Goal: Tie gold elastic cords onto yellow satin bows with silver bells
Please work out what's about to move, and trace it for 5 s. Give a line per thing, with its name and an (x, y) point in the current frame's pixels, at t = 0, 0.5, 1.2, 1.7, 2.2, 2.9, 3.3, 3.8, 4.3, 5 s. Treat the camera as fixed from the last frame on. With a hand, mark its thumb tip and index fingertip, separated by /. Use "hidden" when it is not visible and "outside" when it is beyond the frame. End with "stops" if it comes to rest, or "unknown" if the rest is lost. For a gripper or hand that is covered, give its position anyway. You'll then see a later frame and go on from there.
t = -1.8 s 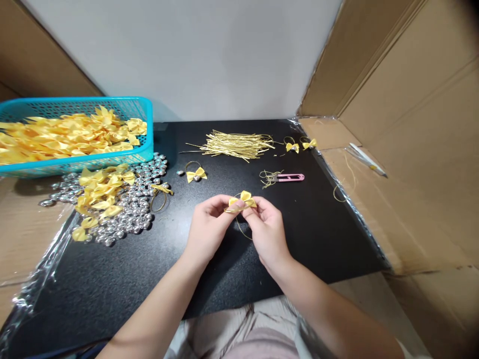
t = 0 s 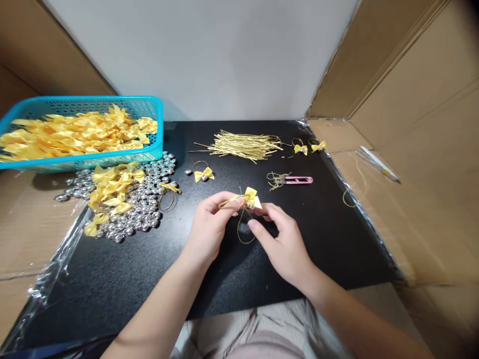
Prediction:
yellow satin bow with silver bell: (245, 199) (250, 205) (259, 215) (261, 220) (253, 211) (248, 205) (246, 202) (243, 201) (242, 198) (260, 216)
gold elastic cord loop: (245, 226) (250, 227) (263, 228) (277, 236) (254, 216) (253, 220) (254, 223) (247, 226) (254, 221) (268, 243)
left hand: (244, 200)/(244, 206) (252, 206)/(249, 213) (259, 216)/(257, 226) (262, 219)/(256, 230) (255, 210)/(249, 224) (247, 204)/(244, 217) (245, 202)/(243, 210) (246, 200)/(244, 205) (241, 197)/(235, 209) (259, 217)/(259, 223)
right hand: (251, 222)/(247, 214) (268, 223)/(265, 233) (277, 215)/(276, 226) (289, 249)/(288, 249) (263, 215)/(262, 219) (262, 222)/(261, 235) (257, 219)/(261, 231) (257, 240)/(264, 254) (273, 223)/(274, 236) (288, 242)/(288, 261)

